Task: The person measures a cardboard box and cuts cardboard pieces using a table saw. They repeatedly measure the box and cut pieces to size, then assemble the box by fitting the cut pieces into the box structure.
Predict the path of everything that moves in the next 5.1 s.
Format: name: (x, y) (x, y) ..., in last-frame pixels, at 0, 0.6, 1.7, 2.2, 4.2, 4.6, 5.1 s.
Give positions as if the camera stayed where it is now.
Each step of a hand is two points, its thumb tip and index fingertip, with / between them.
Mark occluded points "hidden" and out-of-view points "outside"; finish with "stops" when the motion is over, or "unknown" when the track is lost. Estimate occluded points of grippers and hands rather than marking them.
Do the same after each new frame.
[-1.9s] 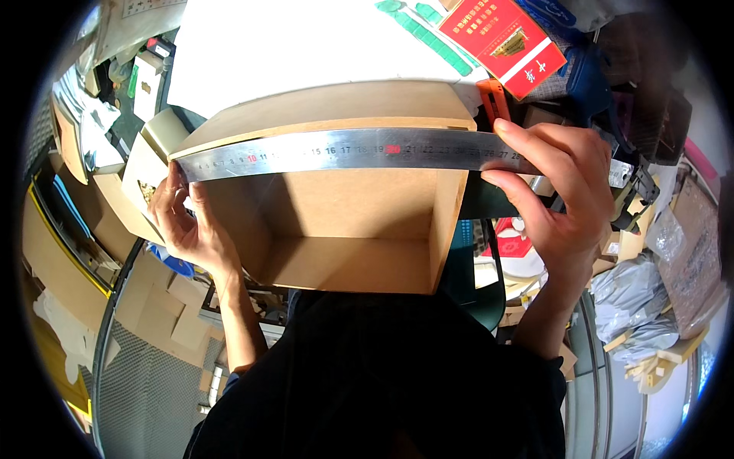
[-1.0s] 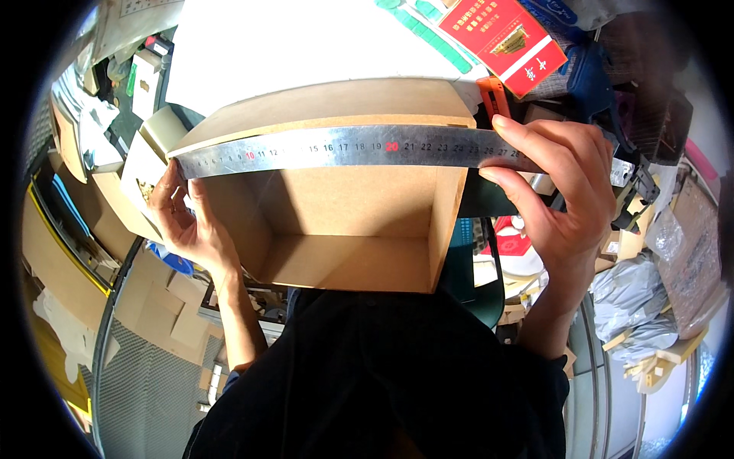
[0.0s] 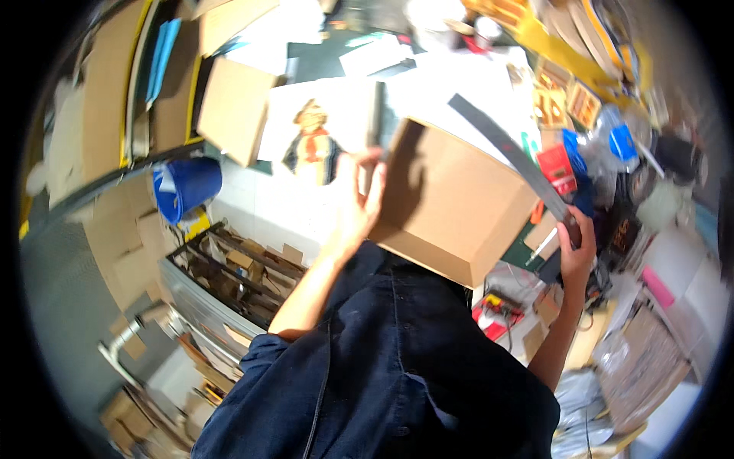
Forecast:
aluminium saw fence with measuring scale: hidden (236, 362) (236, 362) (252, 368) (266, 371) (263, 374) (269, 369)
left hand: (382, 168)/(376, 154) (291, 331)/(290, 327) (271, 397)/(270, 396) (257, 371)/(251, 369) (258, 381)/(255, 372) unknown
right hand: (561, 225)/(569, 209) (464, 158)/(476, 142) (285, 379)/(286, 365) (291, 379)/(291, 371) (282, 393)/(283, 380) stops

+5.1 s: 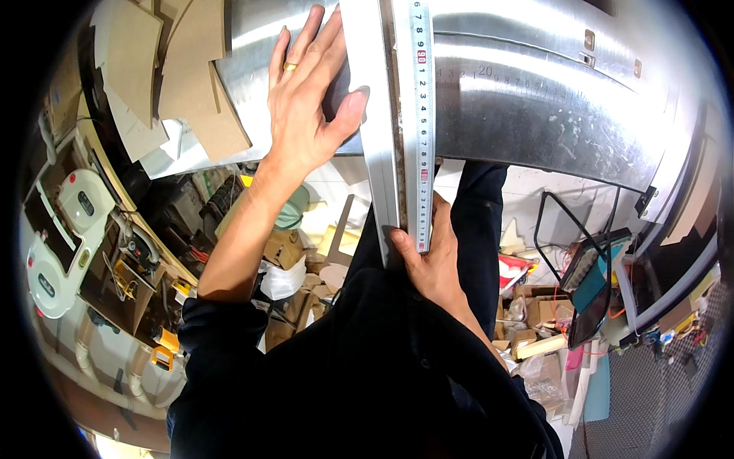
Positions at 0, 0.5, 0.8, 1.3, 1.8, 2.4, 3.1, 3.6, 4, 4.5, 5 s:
aluminium saw fence with measuring scale: (390, 80) (417, 77) outside stops
rectangular cardboard piece: hidden hidden hidden hidden hidden hidden (671, 228) (555, 23) outside outside outside
stack of cardboard strips: (699, 185) (699, 185) (699, 185) (699, 185) (699, 185) (697, 190) (682, 270) (711, 155) (709, 135) stops
left hand: (365, 98)/(352, 34) (366, 94)/(347, 27) (251, 180)/(253, 169) (288, 157)/(286, 149) (276, 162)/(267, 161) (446, 218)/(431, 184) (668, 294)/(661, 209) (537, 63)/(573, 5) (530, 16)/outside outside outside
right hand: (389, 231)/(426, 193) (398, 226)/(429, 198) (539, 214)/(551, 197) (630, 226)/(635, 218) (670, 195)/(702, 212) (679, 202)/(676, 178) (646, 271)/(643, 219) (668, 168)/(700, 179) (668, 146)/(699, 164) stops

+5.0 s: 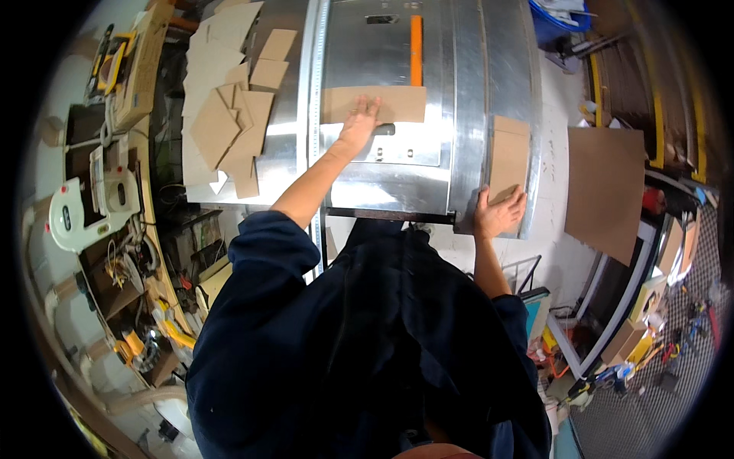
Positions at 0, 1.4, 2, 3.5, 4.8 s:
rectangular cardboard piece: (373, 104) (371, 63) (370, 30) (340, 84) (650, 319)
stack of cardboard strips: (509, 161) (508, 160) (509, 158) (518, 172) hidden
left hand: (379, 122)/(377, 98) (375, 77)/(374, 56) (375, 41)/(375, 22) (319, 87)/(323, 97) (646, 318)/(647, 313)
right hand: (487, 189)/(520, 186) (485, 189)/(521, 187) (485, 191)/(520, 189) (502, 92)/(504, 100) (568, 328)/(565, 324)

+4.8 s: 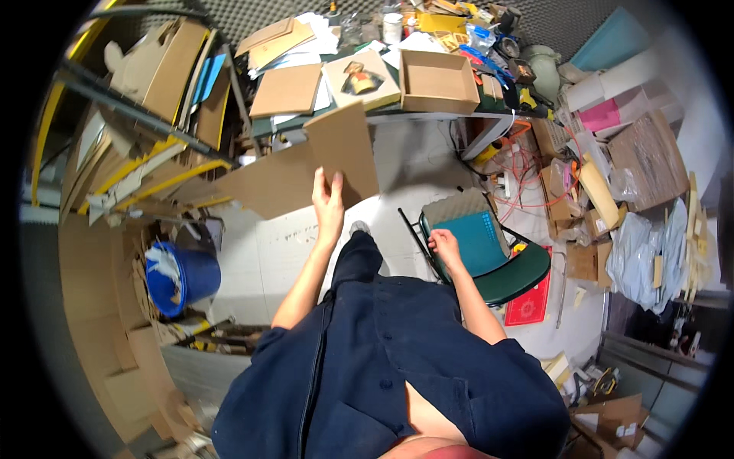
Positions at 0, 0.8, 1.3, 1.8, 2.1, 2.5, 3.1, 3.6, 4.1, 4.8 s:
open brown cardboard box: (437, 81) (437, 81) (431, 85) (431, 86) (430, 88) (433, 86) (451, 50) (448, 63) (452, 102) (439, 87)
rectangular cardboard piece: (343, 153) (434, 76) (435, 60) (432, 61) (431, 64) (433, 59) (437, 28) (435, 31) (443, 61) (419, 48)
left hand: (341, 173)/(338, 165) (425, 78)/(427, 75) (415, 65)/(414, 59) (410, 65)/(410, 63) (406, 67)/(407, 63) (408, 63)/(410, 60) (408, 36)/(411, 27) (412, 42)/(414, 35) (423, 75)/(425, 70) (410, 70)/(407, 67)
right hand: (433, 231)/(431, 233) (474, 128)/(475, 129) (462, 96)/(466, 97) (463, 94)/(466, 98) (463, 96)/(467, 100) (468, 93)/(470, 97) (493, 53)/(490, 46) (488, 56)/(486, 56) (488, 90)/(489, 96) (462, 75)/(462, 56)

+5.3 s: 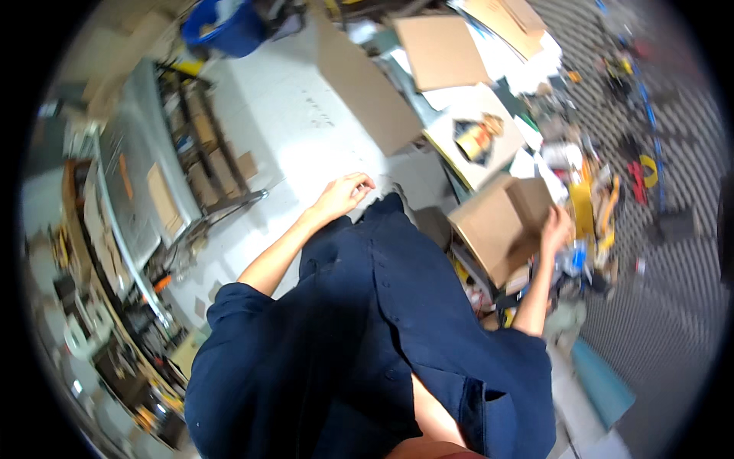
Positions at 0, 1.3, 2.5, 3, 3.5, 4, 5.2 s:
aluminium saw fence with measuring scale: (119, 235) (119, 235) (135, 264) (138, 265) (150, 263) (126, 221) (126, 221)
rectangular cardboard piece: (544, 201) (148, 236) (150, 237) (150, 237) (150, 237) (150, 237) (126, 194)
left hand: (367, 191)/(370, 188) (141, 293)/(140, 291) (134, 266)/(133, 256) (133, 266)/(131, 256) (135, 266)/(132, 256) (130, 265)/(126, 257) (130, 200)/(127, 192)
right hand: (552, 208)/(555, 205) (145, 232)/(139, 230) (154, 300)/(163, 288) (155, 302)/(164, 286) (154, 301)/(165, 291) (161, 282)/(161, 272) (163, 222)/(161, 215)

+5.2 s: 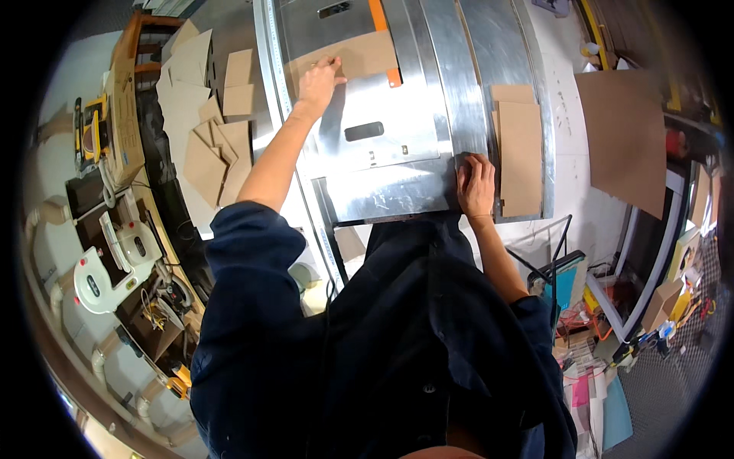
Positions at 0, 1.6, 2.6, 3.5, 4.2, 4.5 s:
rectangular cardboard piece: (342, 63) (559, 207) (512, 214) (547, 255) (517, 202) (514, 190)
stack of cardboard strips: (518, 153) (518, 153) (518, 153) (504, 149) (370, 128) (368, 122)
rectangular cardboard piece: hidden outside (482, 192) (535, 243) (503, 195) (501, 184)
left hand: (342, 78)/(338, 61) (307, 8)/outside (472, 200)/(465, 192) (511, 195)/(506, 161) (367, 146)/(364, 122) (365, 139)/(354, 115)
right hand: (462, 168)/(469, 156) (573, 230)/(545, 204) (501, 236)/(503, 211) (529, 258)/(531, 246) (501, 212)/(504, 196) (498, 199)/(501, 186)

